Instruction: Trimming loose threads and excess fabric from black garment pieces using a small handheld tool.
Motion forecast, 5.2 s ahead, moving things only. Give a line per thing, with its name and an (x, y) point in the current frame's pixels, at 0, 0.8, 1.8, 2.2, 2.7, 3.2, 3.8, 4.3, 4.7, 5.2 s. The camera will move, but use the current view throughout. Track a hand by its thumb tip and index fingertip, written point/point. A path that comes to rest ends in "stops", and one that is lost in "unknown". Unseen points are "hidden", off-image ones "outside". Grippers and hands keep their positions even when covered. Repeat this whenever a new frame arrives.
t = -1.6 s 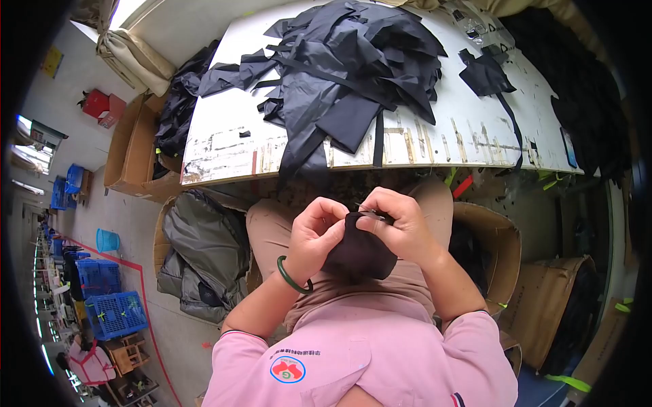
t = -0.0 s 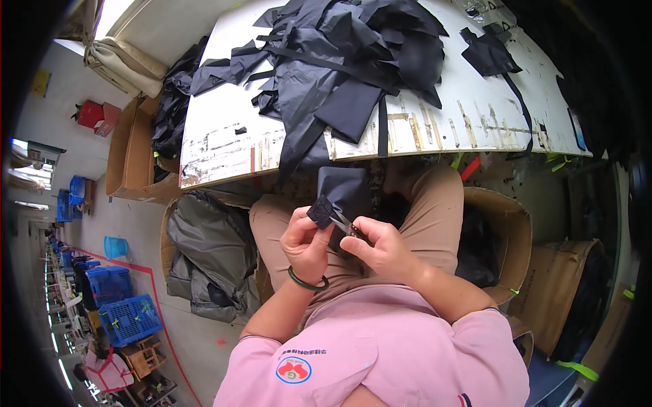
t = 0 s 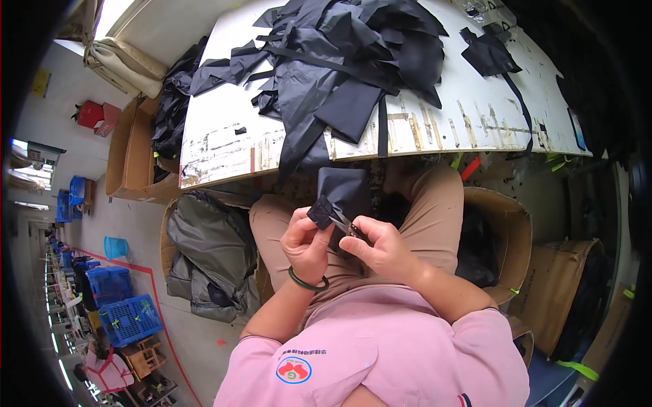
small metal thread snips: (349, 228) (350, 230) (366, 224) (367, 233) (374, 236) (373, 252) (371, 258) (369, 262) (368, 264) (373, 236)
black fabric piece: (340, 197) (341, 200) (350, 228) (355, 244) (361, 249) (360, 275) (357, 282) (356, 284) (355, 285) (354, 240)
left hand: (331, 226)/(328, 222) (336, 232)/(331, 226) (333, 241)/(336, 238) (340, 247)/(343, 244) (345, 253)/(348, 249) (332, 262)/(337, 260) (335, 271)/(342, 271) (338, 272)/(345, 272) (341, 275)/(348, 275) (346, 234)/(349, 228)
right hand: (342, 243)/(355, 248) (336, 245)/(357, 240) (358, 240)/(372, 244) (361, 251)/(382, 242) (366, 251)/(388, 244) (370, 272)/(390, 257) (372, 277)/(387, 256) (369, 282)/(384, 261) (368, 282)/(383, 263) (365, 257)/(387, 241)

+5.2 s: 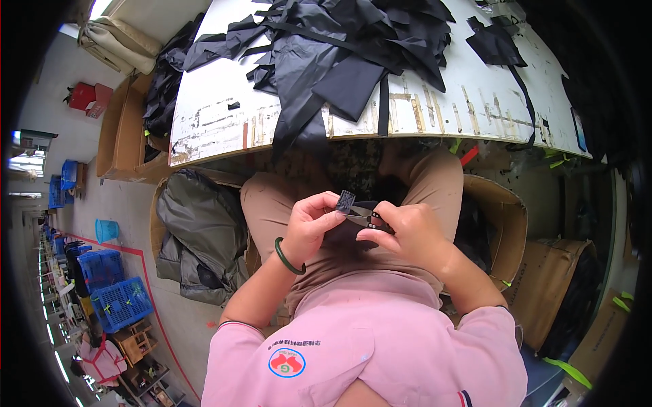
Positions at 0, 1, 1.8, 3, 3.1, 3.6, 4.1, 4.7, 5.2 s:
small metal thread snips: (371, 219) (388, 202) hidden (476, 194) (444, 216) (391, 204) (377, 201) (379, 190) (392, 177)
black fabric piece: (348, 222) (364, 226) (495, 234) hidden hidden hidden hidden hidden hidden
black fabric piece: (298, 112) (298, 112) (299, 97) (344, 172) (350, 180) (371, 213) (364, 234) (374, 235) (359, 211)
left hand: (342, 216)/(346, 209) (363, 226)/(367, 219) (285, 71)/(279, 73) (336, 211)/(333, 189) (350, 215)/(349, 197) (357, 220)/(352, 187) (345, 210)/(349, 204) (353, 230)/(356, 222) (341, 216)/(338, 211)
right hand: (362, 240)/(385, 224) (372, 222)/(380, 197) (528, 225)/(525, 228) (449, 186)/(458, 173) (409, 208)/(418, 184) (375, 214)/(383, 200) (368, 218)/(376, 205) (367, 210)/(371, 199) (379, 190)/(386, 180)

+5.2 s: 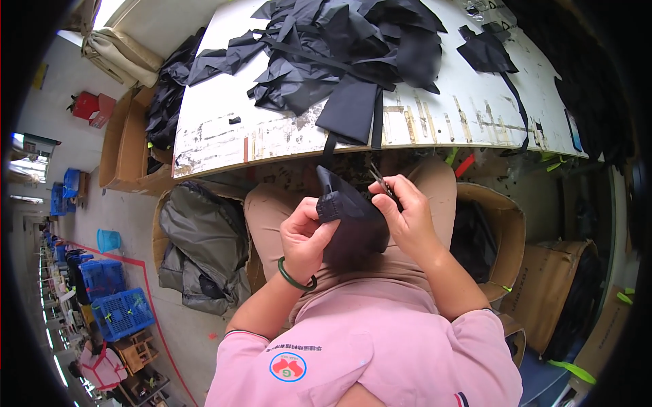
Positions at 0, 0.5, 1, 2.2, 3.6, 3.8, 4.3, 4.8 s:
small metal thread snips: (384, 186) (353, 225) (352, 227) (368, 231) (369, 256) (366, 259) (363, 262) (373, 235)
black fabric piece: (351, 219) (334, 196) (337, 199) (354, 222) (352, 276) (352, 279) (350, 282) (355, 240)
left hand: (337, 225)/(333, 220) (331, 220)/(327, 216) (341, 228)/(338, 223) (340, 244)/(342, 239) (330, 269)/(336, 265) (331, 272)/(336, 268) (332, 275)/(337, 272) (342, 241)/(347, 236)
right hand: (372, 199)/(379, 190) (350, 239)/(357, 241) (342, 241)/(353, 229) (362, 248)/(378, 243) (370, 276)/(383, 257) (366, 279)/(378, 260) (363, 279)/(378, 262) (364, 258)/(382, 241)

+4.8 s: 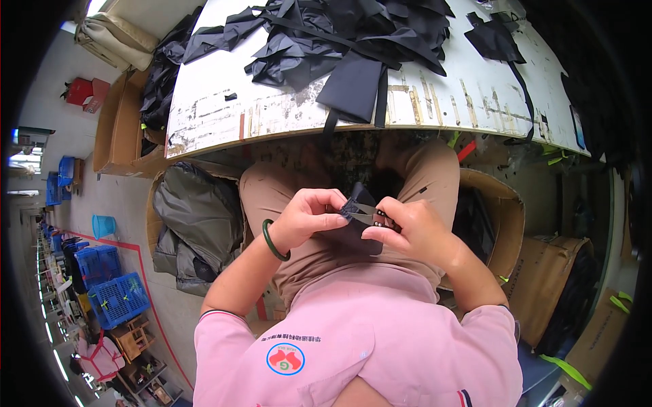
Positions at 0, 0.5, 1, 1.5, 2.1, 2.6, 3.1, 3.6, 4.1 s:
small metal thread snips: (375, 217) (373, 213) (368, 213) (403, 197) (469, 170) (505, 154) (452, 152) (549, 141) (440, 141)
black fabric piece: (356, 222) (356, 204) (355, 201) (374, 213) (464, 246) hidden hidden hidden hidden
black fabric piece: (221, 36) (221, 36) (221, 36) (221, 36) (228, 30) (227, 14) (342, 195) (466, 207) (383, 192)
left hand: (342, 223)/(348, 217) (349, 216)/(353, 209) (347, 218)/(351, 213) (378, 225)/(386, 213) (248, 43)/(229, 42) (258, 46)/(254, 36) (360, 215)/(367, 188) (392, 144)/(398, 126) (331, 166)/(337, 150)
right hand: (366, 241)/(385, 224) (364, 233)/(386, 218) (358, 232)/(379, 218) (391, 217)/(399, 201) (518, 270)/(521, 272) (493, 147)/(488, 143) (417, 156)/(418, 146) (503, 122)/(502, 113) (413, 152)/(420, 127)

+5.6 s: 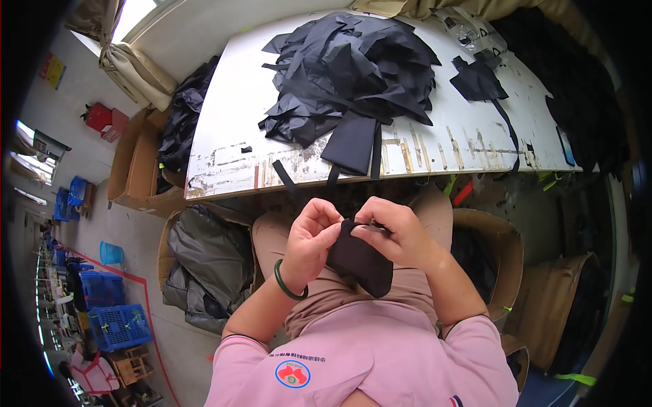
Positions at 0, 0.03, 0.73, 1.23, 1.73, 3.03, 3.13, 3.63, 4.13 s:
small metal thread snips: (375, 229) (374, 229) (382, 205) (371, 219) (351, 239) (370, 237) (367, 243) (366, 251) (374, 252)
black fabric piece: (361, 259) (361, 261) (371, 261) (336, 221) (339, 219) (349, 237) (353, 244) (356, 258) (351, 261)
left hand: (337, 227)/(339, 222) (338, 228)/(341, 222) (345, 253)/(349, 244) (332, 232)/(332, 226) (335, 237)/(332, 229) (338, 248)/(339, 244) (337, 254)/(340, 248) (342, 266)/(346, 260) (338, 269)/(343, 264)
right hand: (358, 235)/(363, 224) (357, 236)/(363, 226) (359, 225)/(361, 214) (362, 233)/(365, 229) (339, 255)/(356, 251) (361, 251)/(376, 250) (364, 256)/(379, 253) (363, 271)/(380, 255) (369, 270)/(387, 259)

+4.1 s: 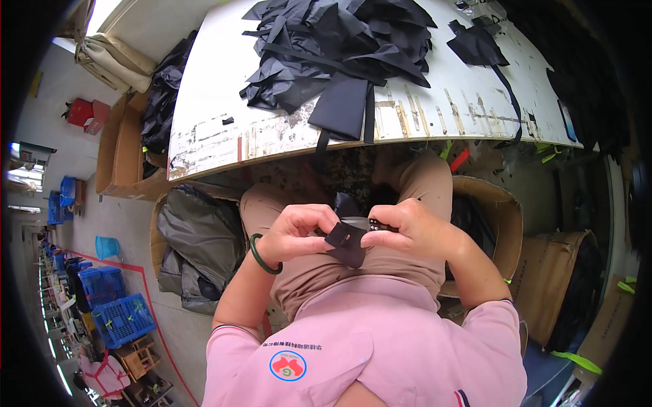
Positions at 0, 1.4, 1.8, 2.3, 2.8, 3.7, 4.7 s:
small metal thread snips: (371, 225) (366, 249) (369, 217) (370, 219) (366, 222) (374, 246) (365, 253)
black fabric piece: (346, 236) (346, 274) (350, 217) (352, 219) (350, 221) (353, 273) (348, 278)
left hand: (332, 245)/(337, 240) (328, 265)/(334, 265) (342, 212)/(346, 208) (344, 224)/(351, 216) (345, 228)/(351, 220) (328, 264)/(334, 263) (332, 269)/(337, 267)
right hand: (366, 246)/(386, 232) (373, 270)/(382, 244) (359, 239)/(383, 221) (361, 243)/(382, 226) (357, 243)/(379, 227) (376, 269)/(383, 253) (367, 274)/(383, 253)

